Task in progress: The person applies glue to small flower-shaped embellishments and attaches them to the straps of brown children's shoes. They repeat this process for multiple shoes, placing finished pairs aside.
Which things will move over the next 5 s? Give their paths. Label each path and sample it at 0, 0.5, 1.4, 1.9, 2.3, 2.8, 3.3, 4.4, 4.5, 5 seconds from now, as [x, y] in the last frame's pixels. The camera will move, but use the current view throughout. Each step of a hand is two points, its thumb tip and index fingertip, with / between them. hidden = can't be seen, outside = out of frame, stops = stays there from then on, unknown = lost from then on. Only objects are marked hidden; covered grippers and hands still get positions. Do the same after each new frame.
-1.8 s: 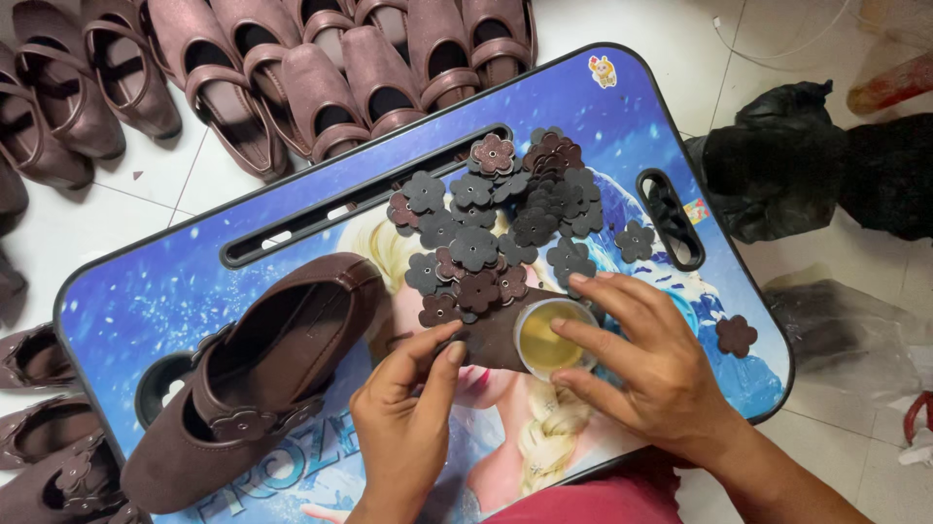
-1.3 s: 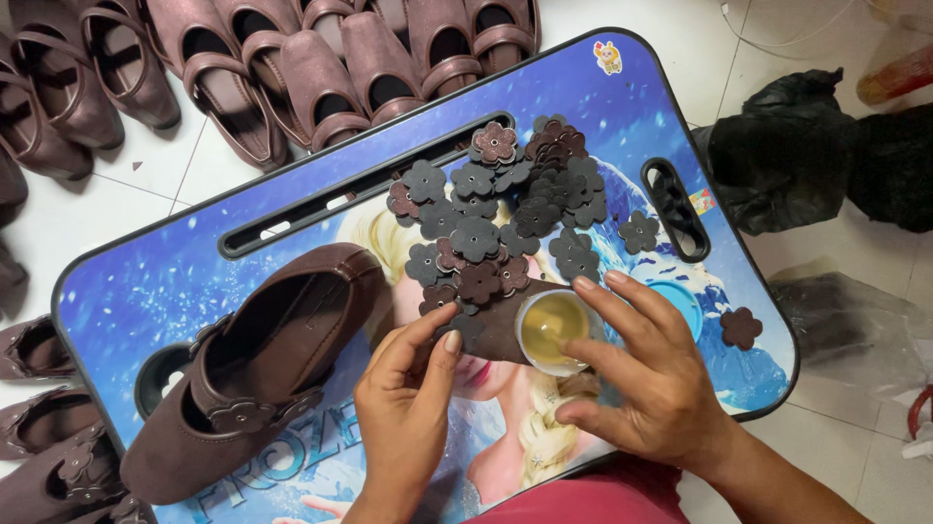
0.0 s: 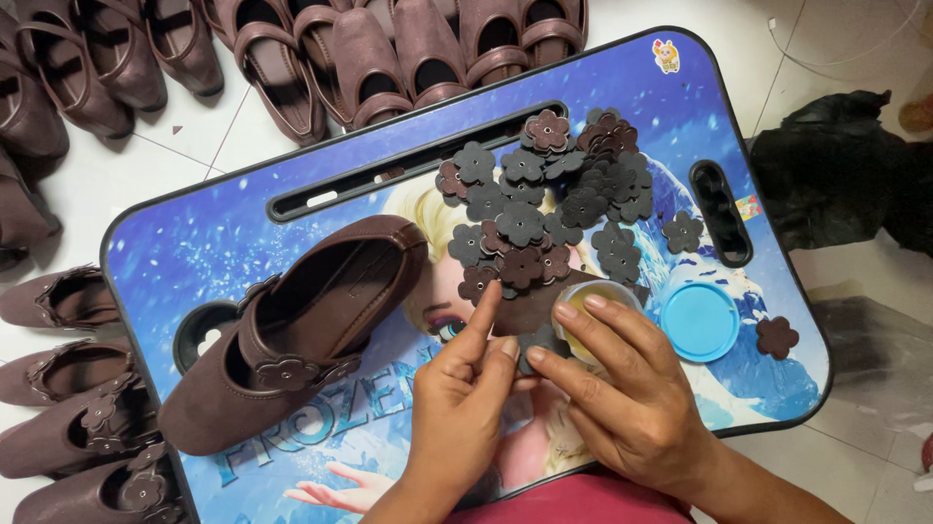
brown shoe with flowers on strap: [292, 335] [292, 335] [292, 335] [292, 335] [292, 335] [292, 335] [292, 335] [302, 376] stops
leather flower with grey back: [541, 349] [540, 354] [532, 347] [538, 351] [540, 353] [534, 346] [531, 394] [398, 366] [407, 367] [402, 358]
left hand: [511, 348]/[497, 289] [511, 346]/[493, 288] [507, 342]/[492, 286] [513, 346]/[500, 288] [515, 346]/[497, 288] [506, 338]/[486, 280] [511, 392]/[514, 330] [341, 371]/[313, 305] [356, 368]/[325, 303] [357, 360]/[319, 297]
right hand: [571, 393]/[542, 351] [620, 367]/[592, 346] [614, 407]/[619, 374] [570, 404]/[541, 349] [593, 393]/[566, 348] [585, 424]/[551, 393] [564, 394]/[556, 334] [424, 349]/[343, 250] [433, 347]/[359, 256] [422, 339]/[351, 250]

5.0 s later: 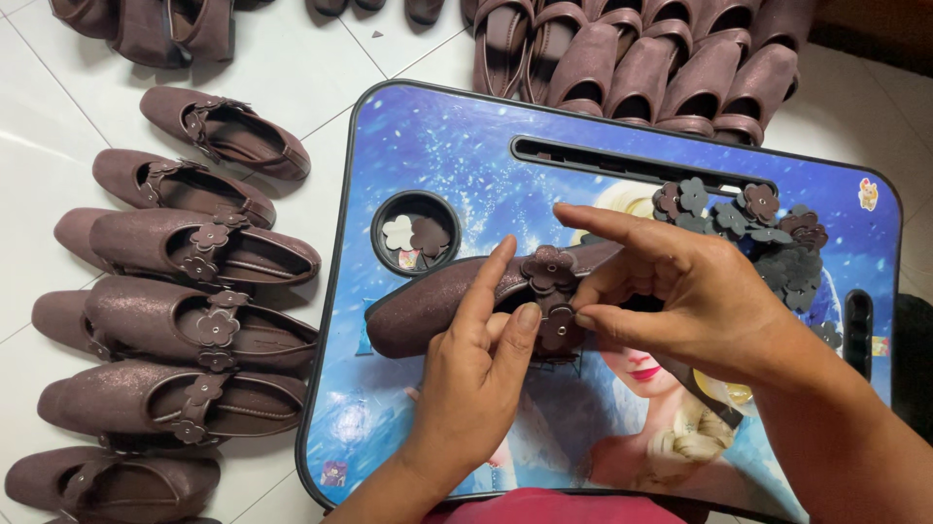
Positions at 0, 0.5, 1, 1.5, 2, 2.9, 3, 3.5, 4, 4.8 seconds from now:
brown shoe with flowers on strap: [488, 298] [488, 297] [488, 299] [487, 300] [492, 300] [497, 296] [497, 297] [510, 274] [516, 271] [524, 261]
leather flower with grey back: [560, 329] [563, 331] [567, 331] [559, 334] [558, 327] [546, 322] [542, 317] [527, 272] [516, 265] [517, 291]
left hand: [532, 310]/[499, 240] [528, 308]/[506, 245] [523, 307]/[512, 247] [526, 313]/[506, 248] [556, 338]/[515, 252] [553, 342]/[511, 252] [548, 336]/[507, 248] [522, 268]/[508, 219] [519, 262]/[485, 196] [507, 290]/[458, 193]
right hand: [590, 322]/[562, 216] [591, 325]/[558, 220] [595, 322]/[562, 216] [577, 331]/[511, 216] [596, 329]/[592, 203] [576, 327]/[596, 221] [576, 327]/[592, 224] [586, 321]/[618, 219] [575, 325]/[608, 222] [567, 327]/[610, 212]

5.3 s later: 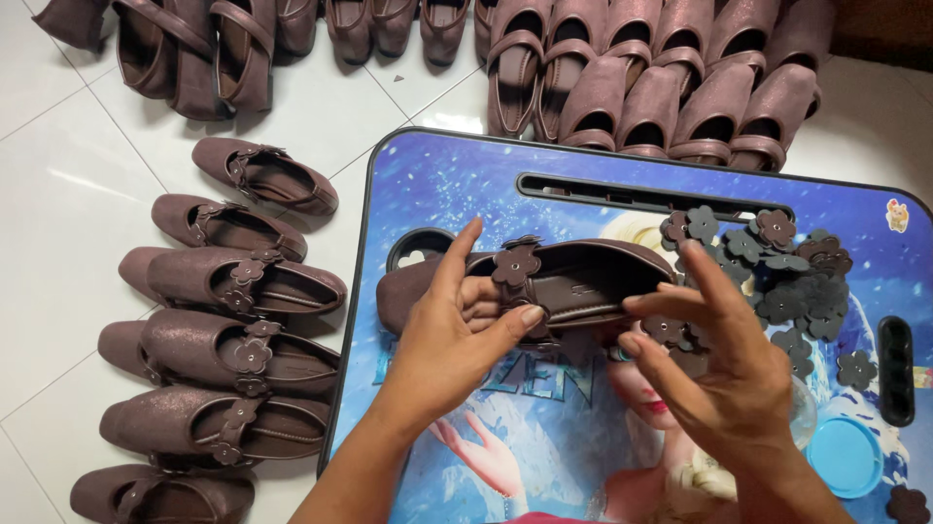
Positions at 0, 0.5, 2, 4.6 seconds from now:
brown shoe with flowers on strap: [525, 288] [523, 293] [284, 217] [332, 185]
leather flower with grey back: [525, 316] [521, 317] [292, 237] hidden
brown shoe with plain strap: [595, 102] [595, 102] [595, 102] outside
brown strap shoe: [650, 111] [650, 111] [650, 111] outside
left hand: [530, 312]/[475, 225] [430, 305]/[371, 266] [273, 205]/[212, 136] outside
right hand: [625, 344]/[692, 244] [631, 299]/[706, 213] [609, 391]/[669, 313] unknown

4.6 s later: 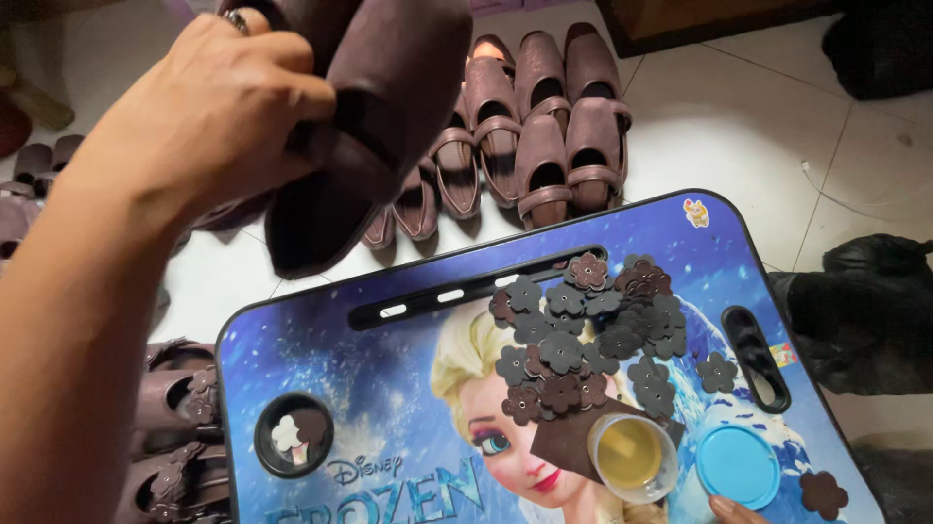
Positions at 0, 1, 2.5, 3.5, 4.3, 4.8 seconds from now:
brown shoe with plain strap: [270, 102] [291, 359] stops
brown strap shoe: [364, 131] [351, 418] stops
leather flower with grey back: hidden hidden hidden [536, 391] [545, 471] [562, 471]
dark brown leather flower: [824, 493] [824, 493] [805, 499] [814, 497] stops
left hand: [317, 160]/[306, 135] [543, 446]/[561, 394] [533, 379]/[524, 359] [522, 397]/[509, 386] [528, 483]/[523, 439] [541, 487]/[537, 438]

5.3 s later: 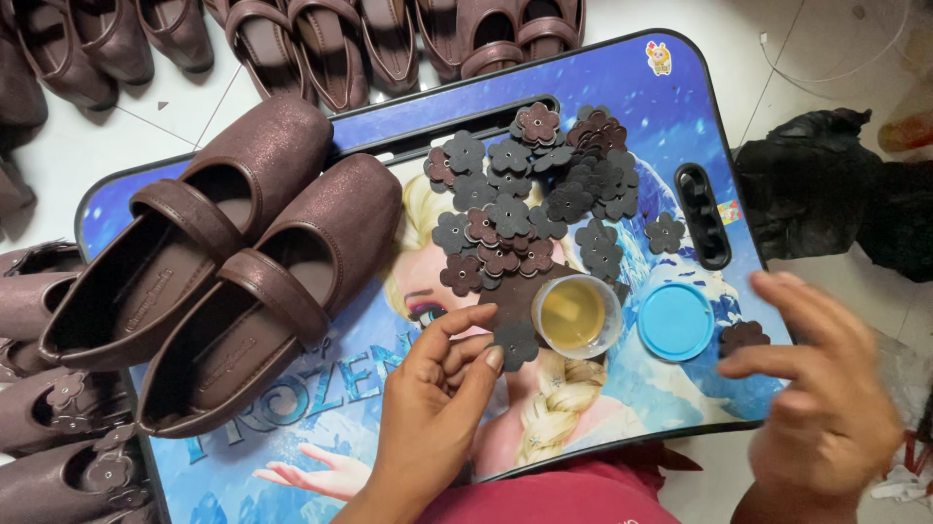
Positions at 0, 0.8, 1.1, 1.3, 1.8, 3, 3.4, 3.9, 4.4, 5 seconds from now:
brown strap shoe: [271, 294] [271, 294] [271, 294] [271, 294] [271, 294] [271, 294] [271, 294] [295, 279] [347, 318] [327, 308]
leather flower with grey back: [515, 344] [504, 336] [513, 339] [521, 343] [525, 360] [516, 366] [518, 398] [436, 346] [404, 351] [379, 340]
left hand: [495, 361]/[491, 314] [487, 357]/[478, 303] [493, 363]/[485, 307] [501, 366]/[492, 306] [504, 371]/[497, 303] [488, 365]/[470, 292] [493, 382]/[486, 306] [355, 328]/[308, 310] [370, 372]/[365, 351] [304, 315]/[322, 358]
right hand: [792, 403]/[730, 367] [607, 386]/[614, 358] [759, 453]/[714, 397] [649, 411]/[624, 379] [549, 377]/[533, 354] [568, 380]/[549, 356] [546, 393]/[572, 362] [479, 344]/[476, 267] [436, 344]/[428, 269] [413, 344]/[426, 275]

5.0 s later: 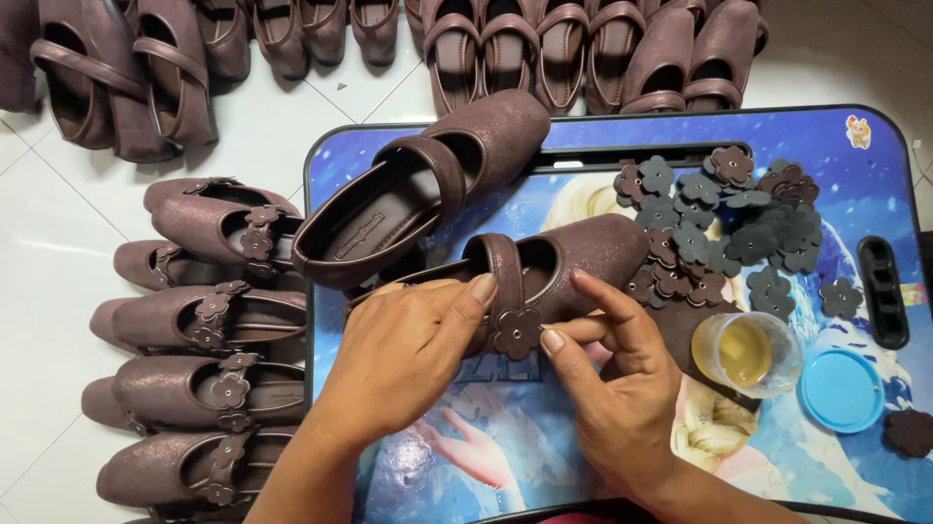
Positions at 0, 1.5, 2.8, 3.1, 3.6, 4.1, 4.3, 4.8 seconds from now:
brown strap shoe: [500, 284] [499, 280] [501, 282] [505, 291] [505, 322] [485, 328] [483, 328] [490, 336]
left hand: [481, 284]/[466, 333] [515, 328]/[491, 338] [511, 327]/[485, 324] [519, 346]/[496, 337] [531, 387]/[500, 377] [509, 393]/[480, 390] [505, 386]/[477, 372] [463, 348]/[460, 310]
right hand: [551, 344]/[579, 281] [521, 316]/[495, 226] [529, 340]/[539, 253] [552, 356]/[550, 261] [614, 446]/[619, 379] [590, 450]/[606, 396] [596, 465]/[617, 417] [805, 344]/[857, 286]

